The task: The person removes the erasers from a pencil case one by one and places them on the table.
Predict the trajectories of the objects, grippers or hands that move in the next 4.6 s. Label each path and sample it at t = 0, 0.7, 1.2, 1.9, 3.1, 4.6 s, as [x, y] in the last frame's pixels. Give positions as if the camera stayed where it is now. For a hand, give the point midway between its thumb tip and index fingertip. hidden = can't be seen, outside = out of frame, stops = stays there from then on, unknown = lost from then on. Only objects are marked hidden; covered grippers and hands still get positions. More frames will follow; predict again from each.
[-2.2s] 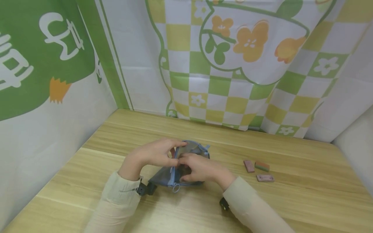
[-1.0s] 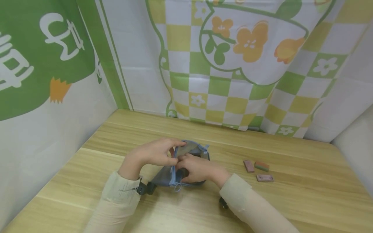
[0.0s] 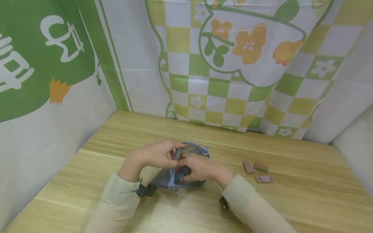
blue eraser: hidden [182, 174] [185, 175] [186, 177] [199, 179] [213, 182]
right hand: [174, 176] [175, 175] [178, 176] [180, 178] [191, 181] [205, 182]

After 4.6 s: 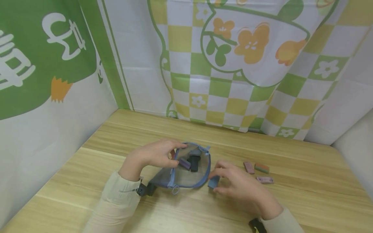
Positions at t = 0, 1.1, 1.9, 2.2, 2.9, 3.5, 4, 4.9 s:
blue eraser: [214, 182] [230, 179] [243, 181] [245, 181] [249, 183] stops
right hand: [205, 182] [221, 180] [234, 180] [237, 180] [240, 182] stops

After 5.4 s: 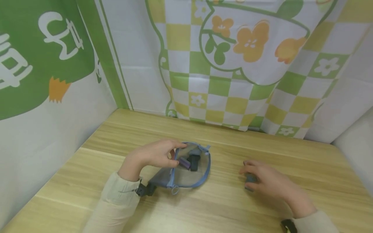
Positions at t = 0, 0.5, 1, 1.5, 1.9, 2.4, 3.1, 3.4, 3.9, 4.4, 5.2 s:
right hand: [236, 177] [229, 175] [220, 172] [208, 170] [196, 169] [188, 168] [189, 160] [188, 162] stops

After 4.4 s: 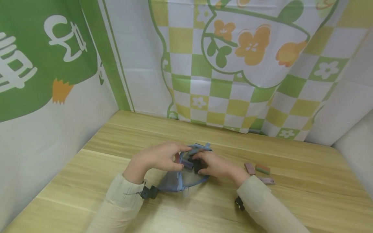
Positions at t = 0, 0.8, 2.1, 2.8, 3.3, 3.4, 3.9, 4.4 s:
black eraser: [198, 167] [197, 168] [196, 171] [196, 175] [199, 177] [199, 177] [202, 178] [207, 180]
right hand: [190, 164] [190, 166] [188, 169] [188, 174] [191, 176] [192, 176] [194, 177] [200, 179]

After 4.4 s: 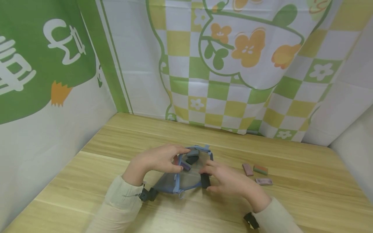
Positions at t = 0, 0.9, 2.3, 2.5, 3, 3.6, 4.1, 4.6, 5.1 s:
black eraser: [205, 181] [214, 184] [232, 190] [233, 190] [239, 192] [249, 195] [255, 194] [260, 194] [262, 197]
right hand: [198, 180] [205, 182] [223, 190] [225, 189] [230, 193] [239, 194] [244, 192] [249, 193] [251, 194]

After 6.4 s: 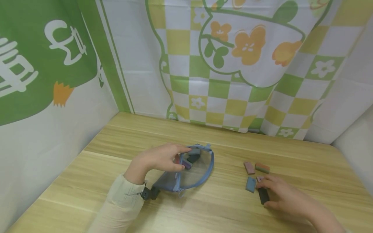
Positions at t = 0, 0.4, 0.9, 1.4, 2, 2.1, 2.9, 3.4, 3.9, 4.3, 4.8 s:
right hand: [252, 195] [247, 185] [233, 176] [220, 170] [209, 168] [206, 168] [189, 165] [183, 164] stops

